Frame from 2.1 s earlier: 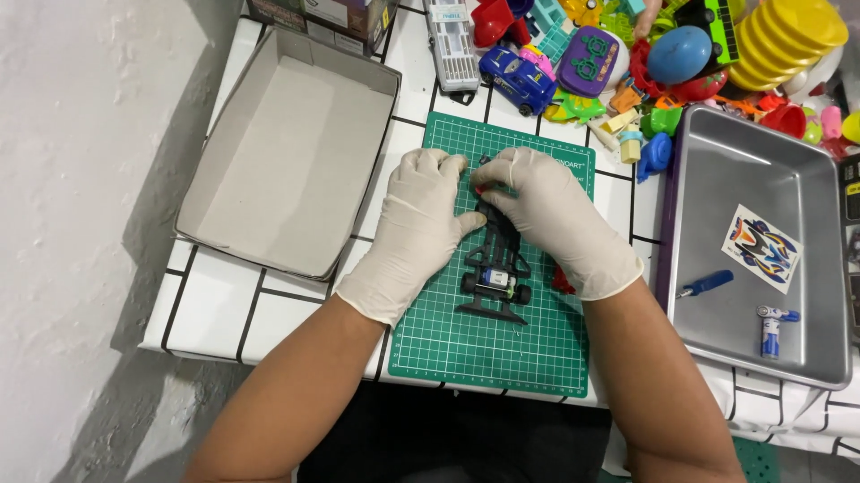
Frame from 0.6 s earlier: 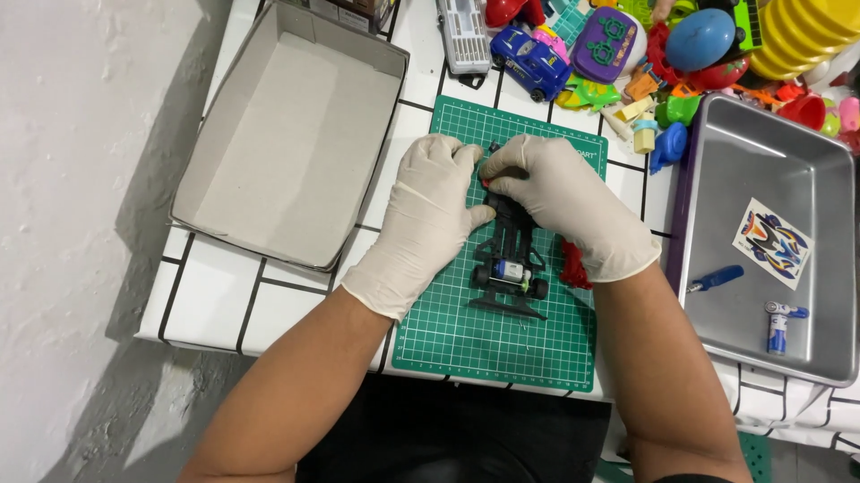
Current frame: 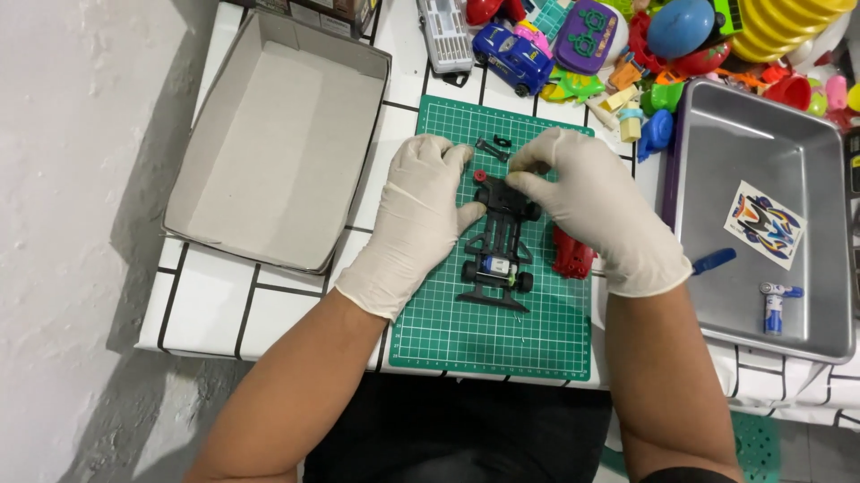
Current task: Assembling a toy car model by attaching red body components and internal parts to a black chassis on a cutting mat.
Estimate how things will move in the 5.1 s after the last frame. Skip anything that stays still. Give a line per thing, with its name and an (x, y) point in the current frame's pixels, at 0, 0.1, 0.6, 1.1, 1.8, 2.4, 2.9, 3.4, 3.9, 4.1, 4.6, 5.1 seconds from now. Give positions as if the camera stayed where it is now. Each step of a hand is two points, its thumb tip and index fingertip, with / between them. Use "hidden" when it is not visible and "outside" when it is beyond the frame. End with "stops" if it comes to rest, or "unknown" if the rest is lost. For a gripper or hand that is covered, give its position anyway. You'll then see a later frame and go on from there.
black toy car chassis: (500, 239) (502, 239) (506, 237) (506, 237) (509, 237) (506, 229) (503, 224) (488, 220) stops
left hand: (478, 210)/(468, 153) (480, 210)/(473, 156) (488, 202)/(481, 167) (490, 203)/(483, 169) (502, 262)/(500, 227) (501, 266)/(499, 233) (502, 264)/(486, 239) (472, 234)/(466, 238) (473, 226)/(472, 234) (474, 227)/(473, 233) (468, 230)/(471, 243) (462, 231)/(465, 255)
right hand: (515, 183)/(507, 171) (535, 203)/(526, 185) (535, 336)/(527, 318) (525, 322)/(522, 316) (557, 238)/(559, 235) (488, 164)/(490, 160) (492, 164)/(493, 159) (482, 157)/(483, 156) (483, 156)/(480, 155) (487, 156)/(482, 155) (477, 155)/(479, 157) (474, 161)/(474, 159)

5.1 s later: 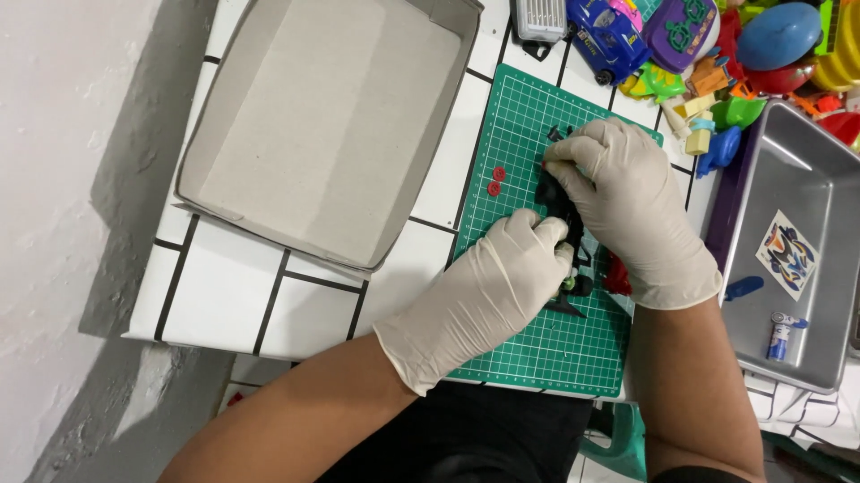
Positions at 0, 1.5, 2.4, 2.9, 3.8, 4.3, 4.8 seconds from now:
left hand: (544, 245)/(537, 270) (561, 275)/(552, 261) (555, 296)/(553, 271) (559, 294)/(553, 270) (562, 300)/(553, 269) (560, 295)/(549, 270) (558, 293)/(548, 269)
right hand: (551, 157)/(551, 155) (573, 155)/(566, 139) (559, 160)/(553, 155) (555, 164)/(552, 159) (557, 171)/(556, 170) stops

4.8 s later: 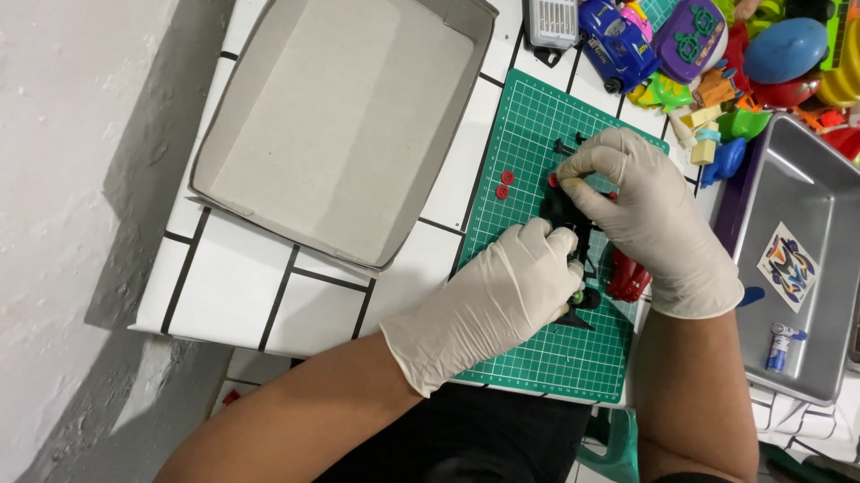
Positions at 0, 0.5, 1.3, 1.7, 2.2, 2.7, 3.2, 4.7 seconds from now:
left hand: (566, 299)/(557, 274) (566, 288)/(550, 279) (566, 283)/(557, 279) (564, 280)/(555, 274) (569, 291)/(555, 279) (566, 295)/(556, 282) (564, 296)/(556, 278) (574, 290)/(553, 280)

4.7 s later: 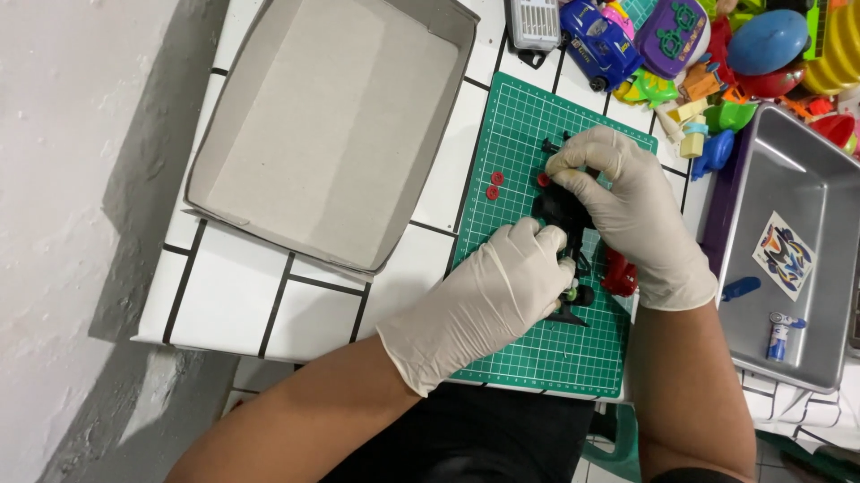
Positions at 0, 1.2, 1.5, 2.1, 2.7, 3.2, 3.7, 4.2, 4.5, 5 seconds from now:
small red roller: (497, 177) (497, 177) (497, 177) (497, 177) (497, 177) (497, 177) (497, 177) (497, 177) (496, 180) (631, 220)
left hand: (564, 285)/(543, 276) (557, 282)/(543, 277) (555, 281)/(543, 277) (554, 286)/(547, 276) (556, 291)/(548, 275) (560, 284)/(542, 278) (561, 289)/(546, 274) (560, 297)/(553, 271) (567, 304)/(554, 272) (547, 294)/(561, 264)
right hand: (556, 170)/(548, 173) (549, 179)/(543, 172) (545, 174)/(547, 170) (543, 168)/(554, 177) (539, 180)/(551, 177) (557, 181)/(549, 171) (550, 178)/(544, 175) (537, 181)/(521, 159) (503, 185)/(503, 179) (628, 228)/(635, 199)

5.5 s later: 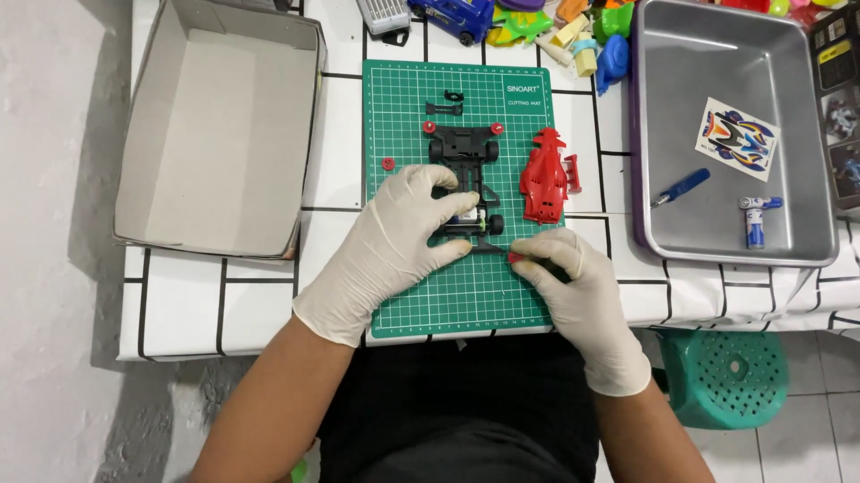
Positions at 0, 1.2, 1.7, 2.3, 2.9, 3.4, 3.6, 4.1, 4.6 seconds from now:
left hand: (467, 245)/(470, 209) (474, 253)/(470, 204) (470, 260)/(472, 203) (484, 256)/(480, 198) stops
right hand: (510, 263)/(510, 243) (511, 299)/(510, 292) (515, 279)/(515, 275) (525, 246)/(524, 244) (520, 248)/(518, 246) (515, 250)/(511, 248) (512, 251)/(512, 247) (511, 256)/(520, 245) (518, 264)/(523, 243)

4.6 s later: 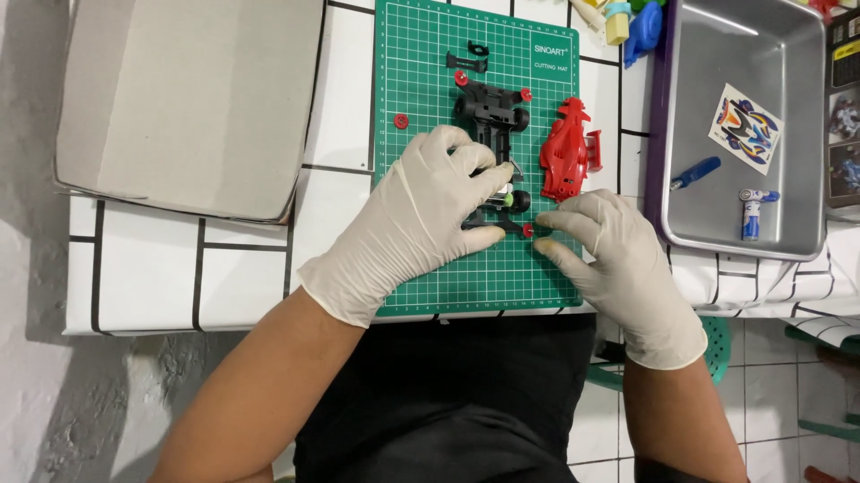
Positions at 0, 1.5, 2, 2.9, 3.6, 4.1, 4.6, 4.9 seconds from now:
small red roller: (400, 121) (401, 120) (464, 185) (460, 231) (451, 222) stops
left hand: (502, 232)/(507, 166) (407, 125)/(401, 112) (470, 194)/(473, 167) (470, 164)/(479, 153) (477, 164)/(472, 162) stops
right hand: (535, 241)/(543, 219) (557, 233)/(564, 209) (542, 254)/(554, 232) (463, 235)/(463, 221) (455, 225)/(452, 213) (494, 242)/(506, 227) (496, 247)/(506, 239) (500, 242)/(505, 237)

